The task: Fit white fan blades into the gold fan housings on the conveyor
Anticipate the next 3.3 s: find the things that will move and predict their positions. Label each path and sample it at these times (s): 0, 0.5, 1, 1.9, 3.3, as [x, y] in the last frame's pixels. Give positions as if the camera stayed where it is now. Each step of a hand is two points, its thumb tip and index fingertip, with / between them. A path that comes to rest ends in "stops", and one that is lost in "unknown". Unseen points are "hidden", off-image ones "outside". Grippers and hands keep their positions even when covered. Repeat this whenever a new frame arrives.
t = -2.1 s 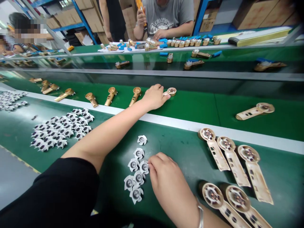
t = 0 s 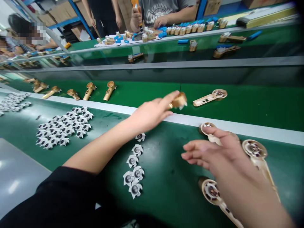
gold fan housing: [177, 101] [160, 96] [143, 91] stops
gold fan housing: [210, 98] [210, 98] [210, 98] [255, 145] hidden
white fan blade: [138, 173] [136, 176] [218, 153] [251, 158] hidden
left hand: [169, 114]/[177, 95] [162, 98]/[159, 86] [202, 105]/[201, 99] [225, 151]/[252, 126] [173, 120]/[175, 96]
right hand: [195, 148]/[195, 136] [145, 171]/[140, 177] [226, 156]/[219, 155] [258, 157]/[260, 155] [150, 191]/[146, 201]

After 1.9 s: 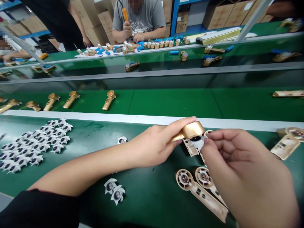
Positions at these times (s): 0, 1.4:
left hand: [182, 140]/[197, 119] [145, 121]/[145, 101]
right hand: [203, 141]/[206, 140] [132, 192]/[129, 202]

